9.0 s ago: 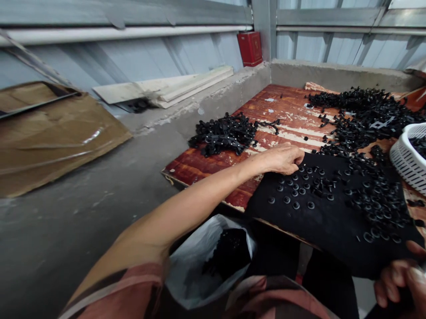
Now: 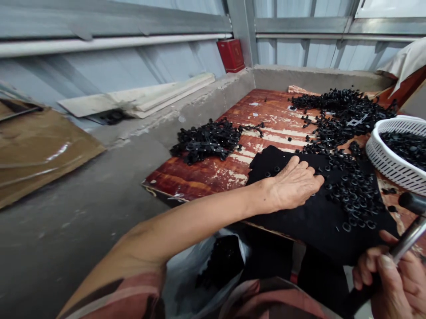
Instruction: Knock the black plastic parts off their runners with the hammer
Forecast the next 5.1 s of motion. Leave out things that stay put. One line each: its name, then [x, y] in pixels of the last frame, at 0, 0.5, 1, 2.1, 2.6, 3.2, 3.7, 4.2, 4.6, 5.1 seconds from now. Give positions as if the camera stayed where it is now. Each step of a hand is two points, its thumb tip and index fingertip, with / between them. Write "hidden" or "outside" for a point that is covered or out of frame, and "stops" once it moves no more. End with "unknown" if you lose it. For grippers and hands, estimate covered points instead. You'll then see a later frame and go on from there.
small hammer with black and yellow tips: [409, 237] [409, 237] [408, 235] [400, 236] [397, 238] [397, 237] [401, 238] [402, 238] [402, 239] [406, 239]
left hand: [305, 188]/[310, 189] [303, 182]/[309, 183] [320, 171]/[329, 173] [304, 169]/[303, 174] [301, 171]/[298, 175] [312, 186]/[313, 185] [298, 181]/[296, 184] [296, 188]/[292, 195] [298, 189]/[296, 190] [293, 207]/[291, 208]
right hand: [384, 254]/[383, 237] [384, 257]/[381, 237] [381, 254]/[378, 236] [376, 254]/[374, 235] [374, 255]/[371, 239] [374, 257]/[374, 237] [374, 258]/[374, 238] stops

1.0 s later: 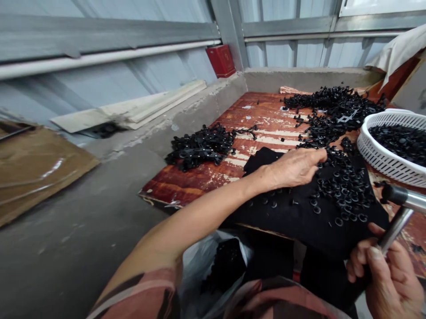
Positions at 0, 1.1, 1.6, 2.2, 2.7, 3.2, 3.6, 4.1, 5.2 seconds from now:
small hammer with black and yellow tips: [397, 226] [391, 227] [389, 229] [389, 229] [392, 229] [393, 229] [393, 230] [396, 230] [392, 228]
left hand: [312, 169]/[321, 170] [297, 168]/[297, 173] [295, 170]/[292, 175] [306, 184]/[307, 183] [291, 180]/[290, 184] [289, 187]/[286, 194] [292, 188]/[290, 189] [287, 206]/[286, 207] [306, 190]/[304, 192]

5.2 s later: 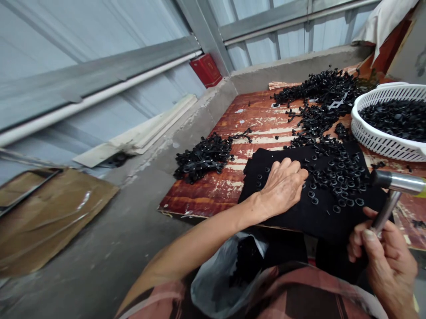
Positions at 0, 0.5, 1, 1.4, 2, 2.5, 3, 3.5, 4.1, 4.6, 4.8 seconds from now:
left hand: [302, 183]/[302, 185] [297, 191]/[296, 196] [309, 201]/[311, 204] [294, 207]/[292, 211] [296, 210]/[293, 212] [312, 187]/[310, 189] [303, 189]/[299, 188] [311, 180]/[311, 180] [310, 183]/[310, 179] [316, 180]/[317, 182] [300, 187]/[297, 192]

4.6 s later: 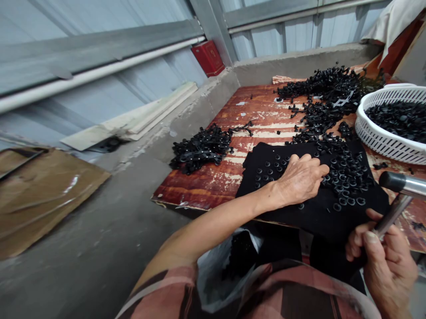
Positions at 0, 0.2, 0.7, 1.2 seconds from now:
left hand: [317, 177]/[318, 179] [301, 184]/[297, 189] [291, 199]/[287, 199] [300, 189]/[298, 193]

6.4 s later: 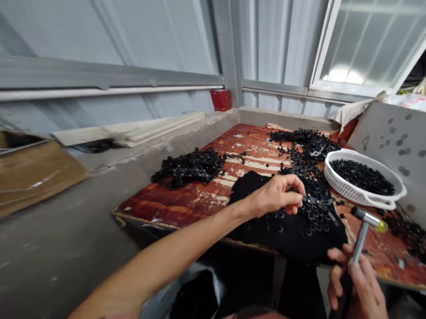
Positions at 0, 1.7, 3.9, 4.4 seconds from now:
small hammer with black and yellow tips: [360, 241] [281, 269] [291, 239] [270, 224]
black plastic runner with parts: [317, 204] [247, 273] [243, 249] [240, 248]
left hand: [303, 199]/[302, 195] [245, 268]/[252, 284] [243, 230]/[237, 244] [243, 230]/[236, 245]
right hand: [353, 260]/[345, 248] [263, 298]/[266, 309] [298, 280]/[295, 246] [288, 261]/[271, 232]

